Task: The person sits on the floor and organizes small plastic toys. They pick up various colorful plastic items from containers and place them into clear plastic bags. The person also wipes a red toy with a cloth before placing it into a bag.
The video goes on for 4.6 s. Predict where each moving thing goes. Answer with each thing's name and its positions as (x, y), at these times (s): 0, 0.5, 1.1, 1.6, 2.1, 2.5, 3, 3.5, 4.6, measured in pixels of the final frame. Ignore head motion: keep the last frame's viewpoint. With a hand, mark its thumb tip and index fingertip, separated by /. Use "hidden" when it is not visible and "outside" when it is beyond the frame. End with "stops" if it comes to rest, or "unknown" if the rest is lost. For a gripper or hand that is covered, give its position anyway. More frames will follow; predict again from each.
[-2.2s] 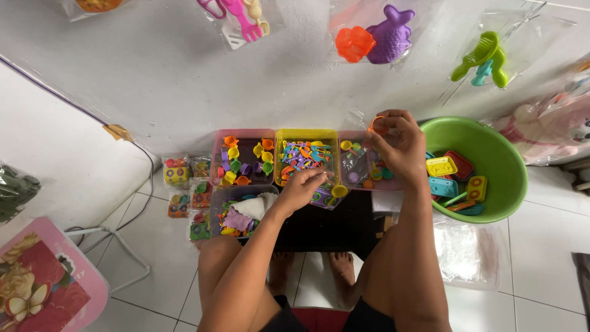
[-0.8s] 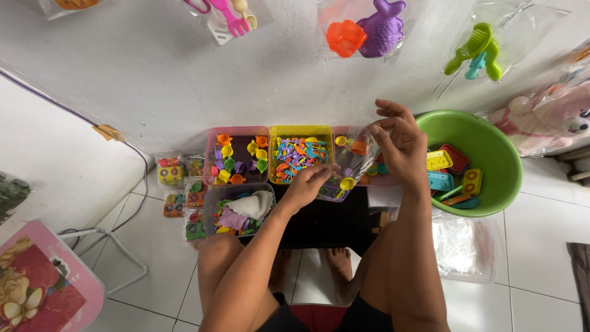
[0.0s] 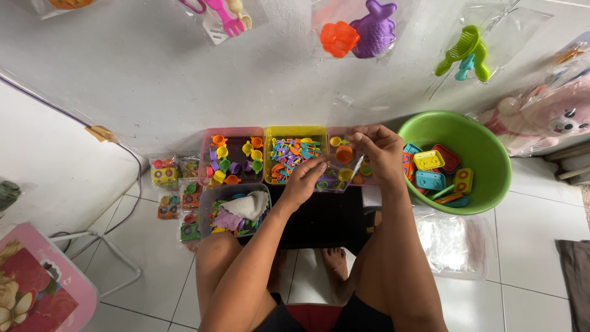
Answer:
clear plastic bag of toys: (340, 160) (340, 157) (340, 159) (340, 158) (340, 158) (341, 157) (339, 158) (338, 158) (326, 154)
small orange toy cup: (344, 153) (338, 150) (336, 156) (334, 157) (336, 156) (334, 158) (334, 160) (332, 158) (320, 157)
left hand: (325, 165)/(331, 156) (329, 162)/(331, 149) (330, 179)/(331, 153) (330, 175)/(331, 149) (329, 174)/(328, 151) (330, 175)/(329, 155) (334, 175)/(331, 155) (331, 172)/(329, 153) (319, 147)/(322, 145)
right hand: (353, 134)/(356, 131) (344, 141)/(346, 143) (339, 145)/(345, 138) (335, 150)/(344, 144) (333, 147)/(342, 147) (331, 149)/(338, 143) (331, 149)/(338, 148) (333, 147)/(341, 139) (333, 142)/(333, 141)

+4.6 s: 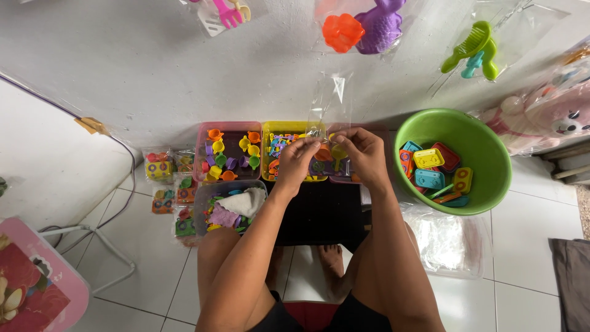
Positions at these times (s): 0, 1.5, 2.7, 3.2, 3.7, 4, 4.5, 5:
clear plastic bag of toys: (328, 150) (330, 152) (329, 178) (329, 193) (329, 188) (330, 190) (330, 188) (328, 193)
small orange toy cup: (322, 153) (323, 153) (322, 187) (324, 197) stops
left hand: (322, 142)/(324, 141) (320, 142)/(319, 136) (316, 168)/(313, 166) (310, 183)/(308, 179) (308, 177)/(300, 165) (312, 180)/(311, 172) (311, 180)/(312, 176) (313, 179)/(308, 182)
right hand: (336, 138)/(335, 137) (346, 142)/(347, 144) (349, 175)/(363, 173) (344, 181)/(348, 176) stops

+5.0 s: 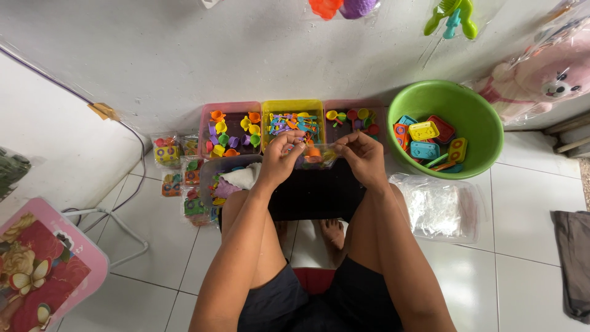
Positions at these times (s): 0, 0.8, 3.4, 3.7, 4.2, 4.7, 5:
clear plastic bag of toys: (318, 155) (321, 151) (182, 170) stops
small orange toy cup: (312, 154) (315, 142) (180, 162) stops
purple and white cloth: (236, 180) (236, 180) (236, 180) (362, 138) (347, 127) (373, 106) (366, 116)
left hand: (304, 144)/(301, 148) (315, 152)/(309, 138) (268, 110)/(273, 109) (342, 134)/(346, 127) (347, 119)/(344, 117) (330, 75)/(353, 83) (348, 100)/(355, 101)
right hand: (336, 146)/(339, 143) (327, 155)/(339, 126) outside (512, 147)/(522, 144) (436, 127)/(440, 123) (380, 110)/(385, 98) (381, 100)/(380, 87)

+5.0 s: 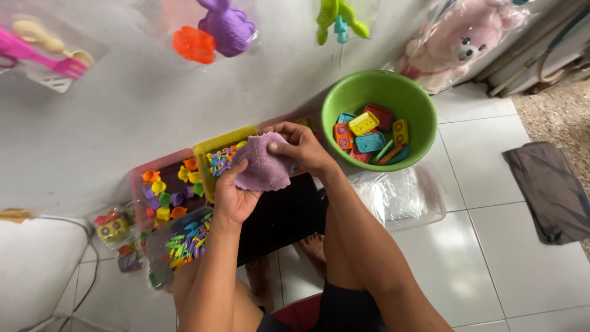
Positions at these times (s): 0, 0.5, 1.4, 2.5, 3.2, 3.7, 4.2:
purple and white cloth: (262, 162) (252, 151) (253, 153) (221, 155) (230, 150) stops
red rectangular toy stove: (380, 116) (374, 111) (308, 124) (152, 174) (167, 184) (149, 186) (160, 171)
left hand: (240, 153)/(250, 149) (226, 156)/(234, 141) (228, 161)/(238, 140) (184, 158)/(204, 143) (210, 156)/(221, 148) (204, 155)/(219, 149) (195, 154)/(225, 137)
right hand: (270, 143)/(267, 129) (380, 123)/(378, 117) (329, 137)/(325, 119) (236, 167)/(218, 164) (245, 177)/(220, 160) (224, 187)/(219, 158) (229, 172)/(236, 133)

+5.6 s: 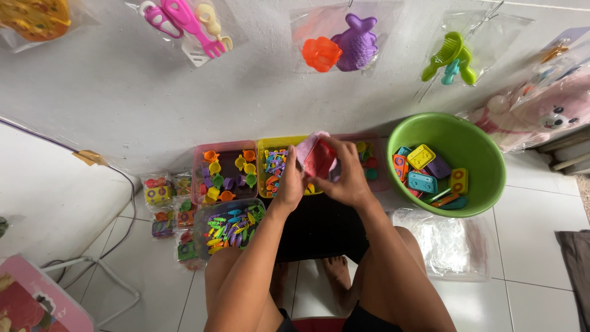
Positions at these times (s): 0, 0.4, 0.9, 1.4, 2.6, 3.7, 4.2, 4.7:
purple and white cloth: (312, 153) (305, 157) (302, 159) (314, 157) (313, 148) (326, 164) (321, 162) (319, 163)
red rectangular toy stove: (320, 159) (320, 153) (310, 151) (314, 157) (304, 161) (309, 159) (310, 166) (308, 166)
left hand: (288, 143)/(321, 141) (282, 145)/(320, 140) (310, 156)/(303, 147) (316, 160)/(303, 150) (322, 168)/(293, 131) (304, 151)/(312, 153) (307, 151)/(314, 154) (300, 148)/(314, 159)
right hand: (307, 182)/(324, 136) (307, 174)/(325, 135) (305, 176)/(338, 130) (328, 151)/(331, 157) (327, 156)/(314, 161) (341, 149)/(328, 148) (326, 159)/(316, 149) (323, 162)/(317, 164)

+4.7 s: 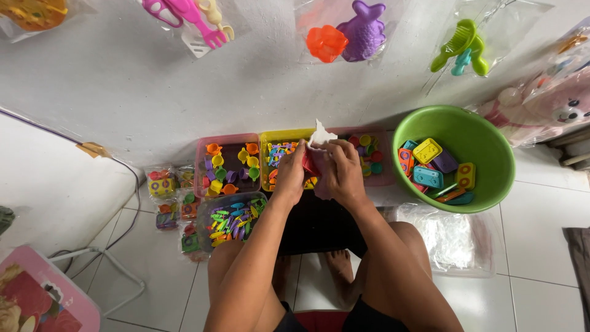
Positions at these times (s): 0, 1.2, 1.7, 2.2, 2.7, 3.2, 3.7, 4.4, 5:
purple and white cloth: (322, 157) (322, 164) (315, 147) (320, 143) (318, 147) (315, 170) (317, 162) (329, 172) (314, 175)
red rectangular toy stove: (310, 160) (305, 150) (306, 138) (315, 136) (317, 135) (311, 138) (320, 143) (312, 144) (318, 143)
left hand: (303, 141)/(317, 153) (298, 135)/(311, 135) (301, 140)/(311, 154) (308, 143)/(308, 152) (313, 142)/(310, 151) (304, 137)/(304, 153) (304, 141)/(301, 166) (305, 136)/(312, 143) (307, 139)/(297, 171)
right hand: (325, 155)/(319, 157) (341, 151)/(331, 152) (314, 161)/(319, 153) (310, 163)/(309, 158) (320, 161)/(312, 158) (326, 162)/(316, 156) (304, 167)/(310, 169) (340, 147)/(337, 151) (316, 161)/(314, 157)

